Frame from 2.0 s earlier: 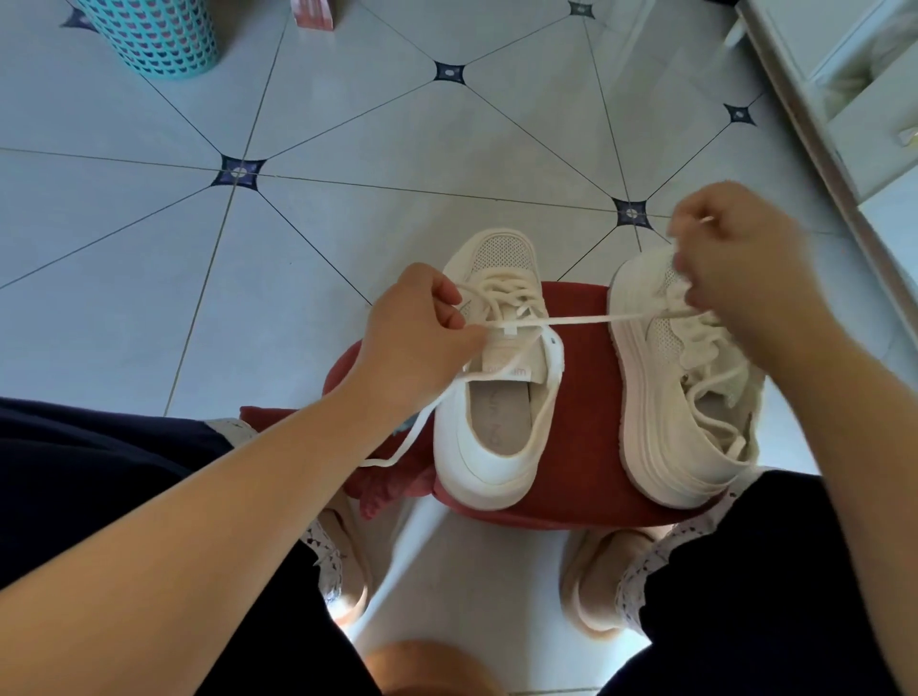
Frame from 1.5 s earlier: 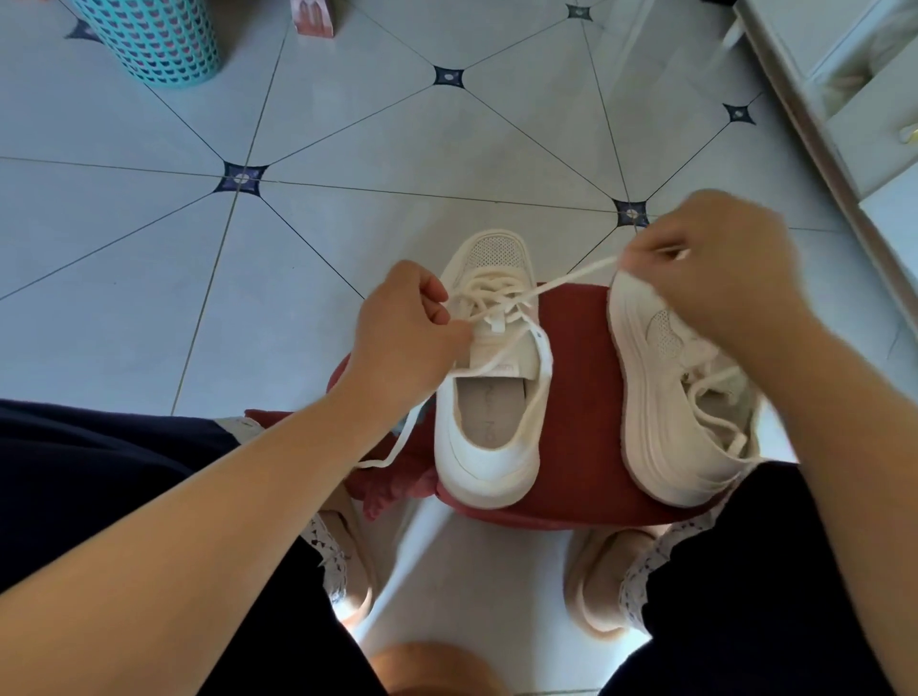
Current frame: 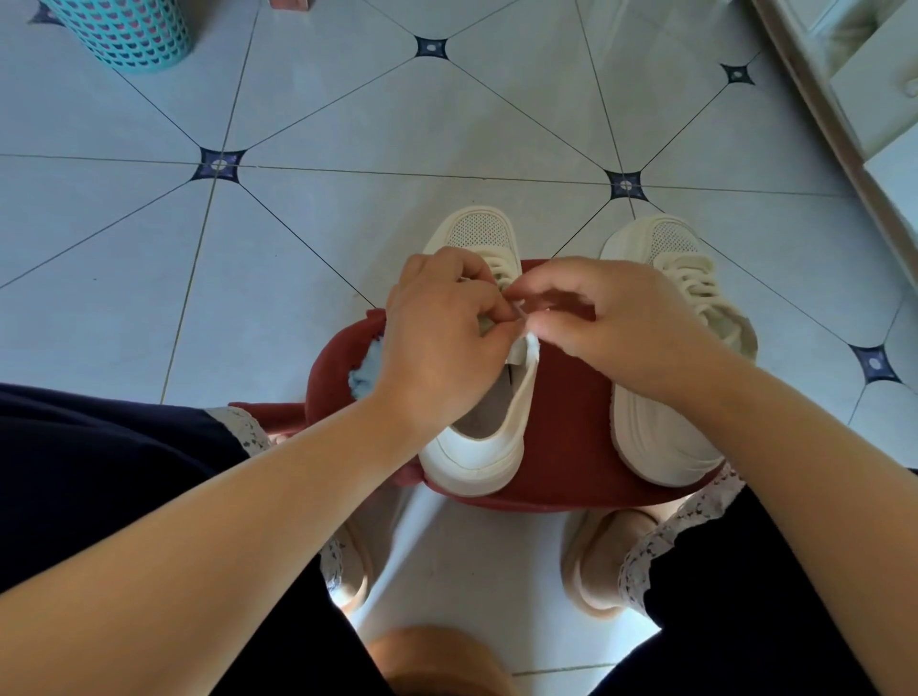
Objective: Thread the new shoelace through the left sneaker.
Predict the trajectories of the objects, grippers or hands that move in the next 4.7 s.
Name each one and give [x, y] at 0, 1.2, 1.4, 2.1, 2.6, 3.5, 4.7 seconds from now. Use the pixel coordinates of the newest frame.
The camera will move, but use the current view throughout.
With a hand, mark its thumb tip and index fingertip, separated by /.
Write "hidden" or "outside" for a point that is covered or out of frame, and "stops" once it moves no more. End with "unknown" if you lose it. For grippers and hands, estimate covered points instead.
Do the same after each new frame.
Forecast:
white sneaker: [496, 385] [481, 341] [474, 351] [455, 355] [455, 355] [462, 352] [476, 350]
white shoelace: [509, 301] [486, 295] [483, 302] [449, 290] [455, 280] [448, 294] [474, 296]
left hand: [515, 318]/[511, 314] [504, 445]/[510, 445] [430, 317]/[419, 315] [417, 221]/[424, 239] [466, 311]/[449, 294] [436, 310]/[412, 288] [465, 303]/[417, 281]
right hand: [522, 317]/[494, 292] [536, 324]/[513, 301] [538, 325]/[513, 308] [454, 295]/[442, 290] [441, 252]/[437, 255] [445, 313]/[455, 318] [503, 295]/[500, 293]

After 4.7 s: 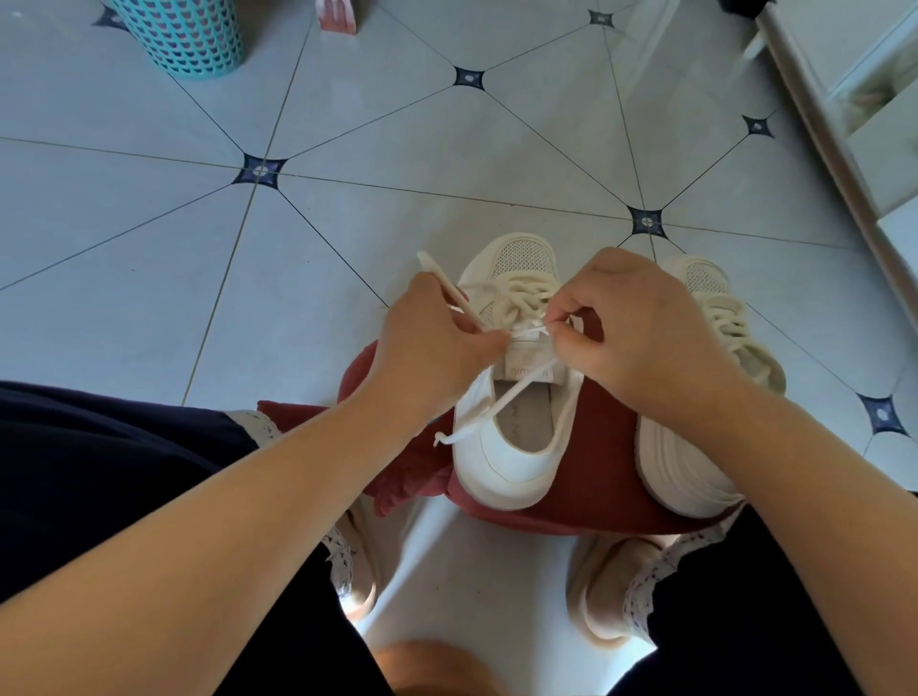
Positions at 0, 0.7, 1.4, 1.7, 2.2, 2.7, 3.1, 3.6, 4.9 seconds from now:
white shoelace: [522, 319] [535, 323] [536, 331] stops
left hand: [511, 324]/[470, 300] [507, 331]/[468, 284] [494, 330]/[467, 293] [474, 272]/[491, 258] [514, 292]/[516, 292] [475, 286]/[491, 297] [484, 280]/[490, 288] [543, 316]/[534, 309] [497, 315]/[504, 307]
right hand: [550, 319]/[546, 318] [637, 249]/[619, 258] [619, 407]/[647, 411] [603, 278]/[592, 295] [549, 277]/[537, 284] [557, 300]/[557, 308] [549, 303]/[552, 301] [541, 304]/[528, 296] [562, 307]/[558, 316]

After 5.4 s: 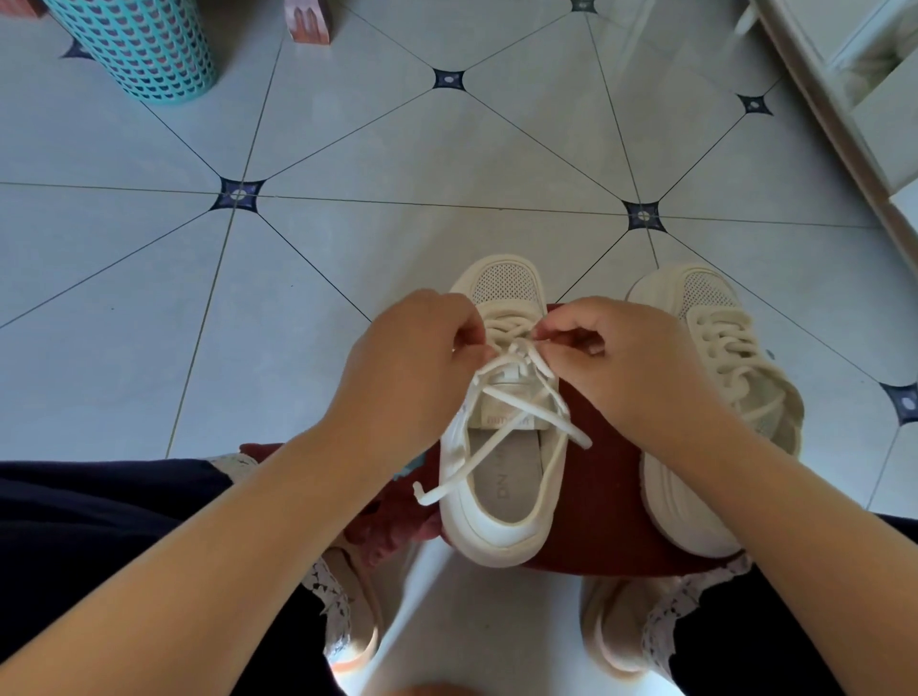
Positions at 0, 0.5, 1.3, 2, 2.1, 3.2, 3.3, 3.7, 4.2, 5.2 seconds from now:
left hand: [493, 336]/[482, 337] [446, 353]/[453, 345] [457, 346]/[459, 352] [511, 339]/[504, 327] [492, 327]/[493, 332] [452, 364]/[459, 366] [482, 340]/[472, 353] [467, 341]/[477, 357] [524, 400]/[463, 381] [477, 366]/[467, 383]
right hand: [533, 341]/[520, 334] [569, 350]/[559, 355] [565, 359]/[556, 360] [523, 341]/[525, 337] [547, 337]/[546, 344] [596, 339]/[583, 360] [587, 334]/[570, 349] [571, 349]/[557, 357] [562, 389]/[567, 389] [550, 406]/[547, 400]

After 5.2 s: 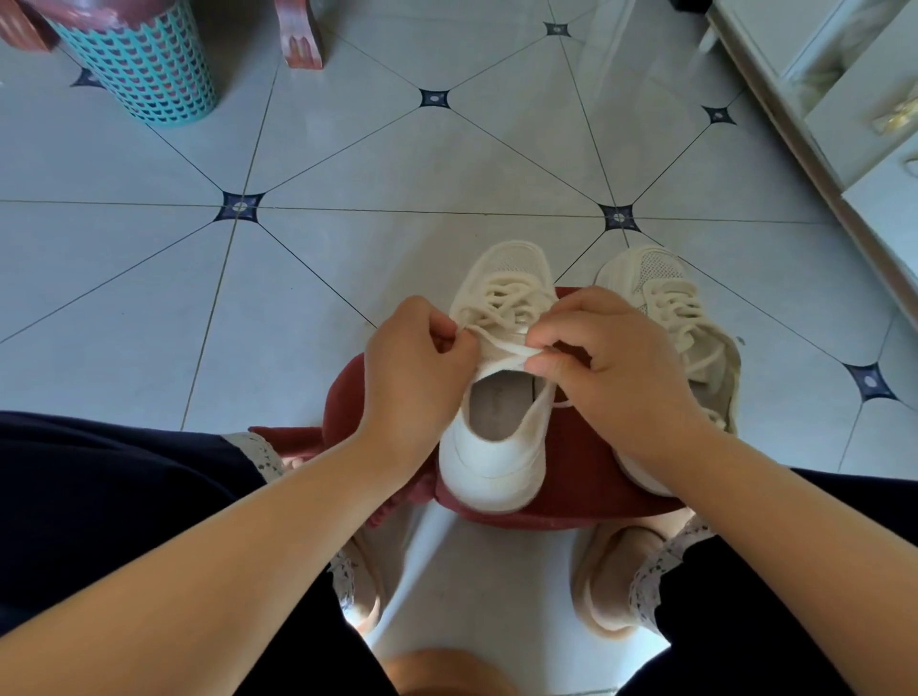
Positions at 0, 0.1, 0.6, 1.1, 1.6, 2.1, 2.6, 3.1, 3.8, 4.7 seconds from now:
white sneaker: [499, 375] [498, 375] [499, 377] [494, 377] [500, 378] [506, 394] [506, 401] [503, 397] [501, 381] [494, 386]
white shoelace: [505, 321] [505, 327] [507, 333] [504, 336] [513, 335] [530, 335] [527, 334] [529, 339] [519, 340] [530, 318]
left hand: [460, 329]/[452, 341] [480, 341]/[470, 336] [468, 346]/[496, 335] [475, 354]/[478, 333] [472, 361]/[493, 338] [531, 343]/[524, 343] [580, 350]/[523, 355] [565, 387]/[541, 382] [527, 398]/[532, 404] [517, 301]/[515, 286]
right hand: [522, 357]/[519, 352] [527, 364]/[525, 356] [536, 322]/[518, 340] [507, 409]/[512, 421] [544, 340]/[541, 346] [535, 359]/[546, 311] [540, 357]/[551, 308] [535, 355]/[548, 307] [533, 354]/[546, 312] [533, 304]/[558, 264]

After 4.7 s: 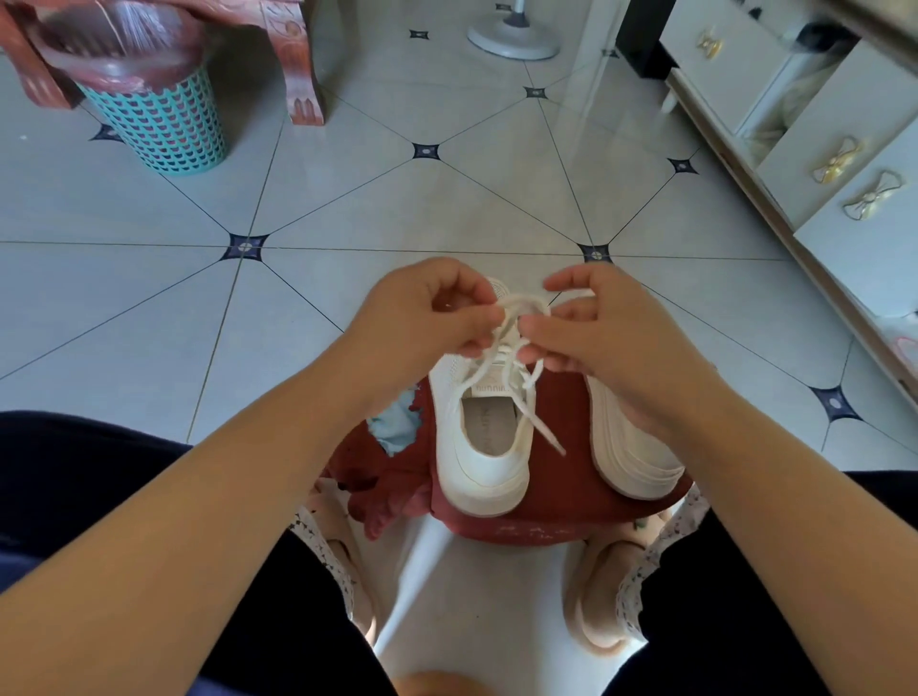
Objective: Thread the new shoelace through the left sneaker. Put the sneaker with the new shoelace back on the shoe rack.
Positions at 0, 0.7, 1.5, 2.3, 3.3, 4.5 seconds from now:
white sneaker: [485, 393] [485, 393] [485, 393] [479, 395] [484, 394] [537, 371]
white sneaker: [631, 416] [631, 416] [631, 416] [631, 416] [631, 416] [612, 371]
white shoelace: [511, 333] [496, 329] [478, 324] [489, 359] [489, 359] [544, 335]
left hand: [500, 319]/[498, 306] [491, 320]/[491, 324] [468, 281]/[473, 275] [472, 427]/[480, 390] [484, 412]/[476, 329] [525, 342]/[518, 299]
right hand: [513, 322]/[533, 290] [516, 284]/[508, 288] [486, 293]/[486, 291] [494, 406]/[491, 419] [517, 393]/[508, 407] [652, 358]/[639, 322]

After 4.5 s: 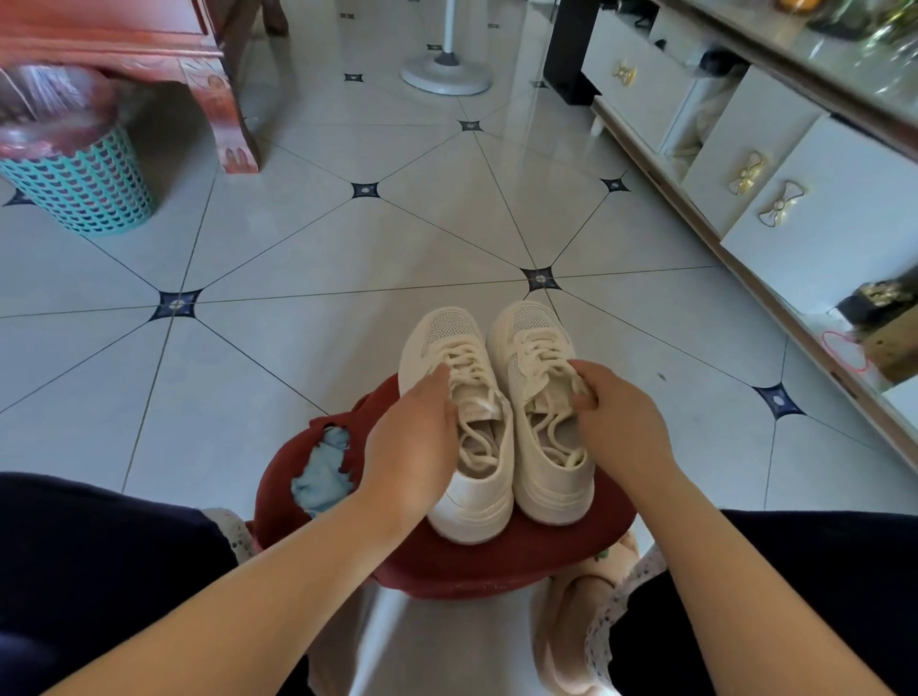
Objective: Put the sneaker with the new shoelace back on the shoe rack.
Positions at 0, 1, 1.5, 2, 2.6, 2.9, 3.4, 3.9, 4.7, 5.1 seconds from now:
white sneaker: [462, 422] [458, 405] [518, 419] [511, 324] [503, 245] outside hidden hidden hidden hidden
white sneaker: [542, 410] [532, 379] [580, 350] [541, 272] [555, 221] outside hidden hidden hidden hidden
white shoelace: [468, 382] [471, 370] [530, 357] [514, 311] [521, 268] outside hidden hidden hidden hidden
left hand: [448, 392]/[439, 347] [451, 403]/[458, 369] [437, 306]/[447, 269] [451, 271]/[464, 261] [417, 207]/[427, 209] outside unknown
right hand: [580, 393]/[566, 356] [499, 376]/[507, 345] [546, 339]/[545, 344] [524, 298]/[527, 295] [544, 263]/[547, 254] outside unknown

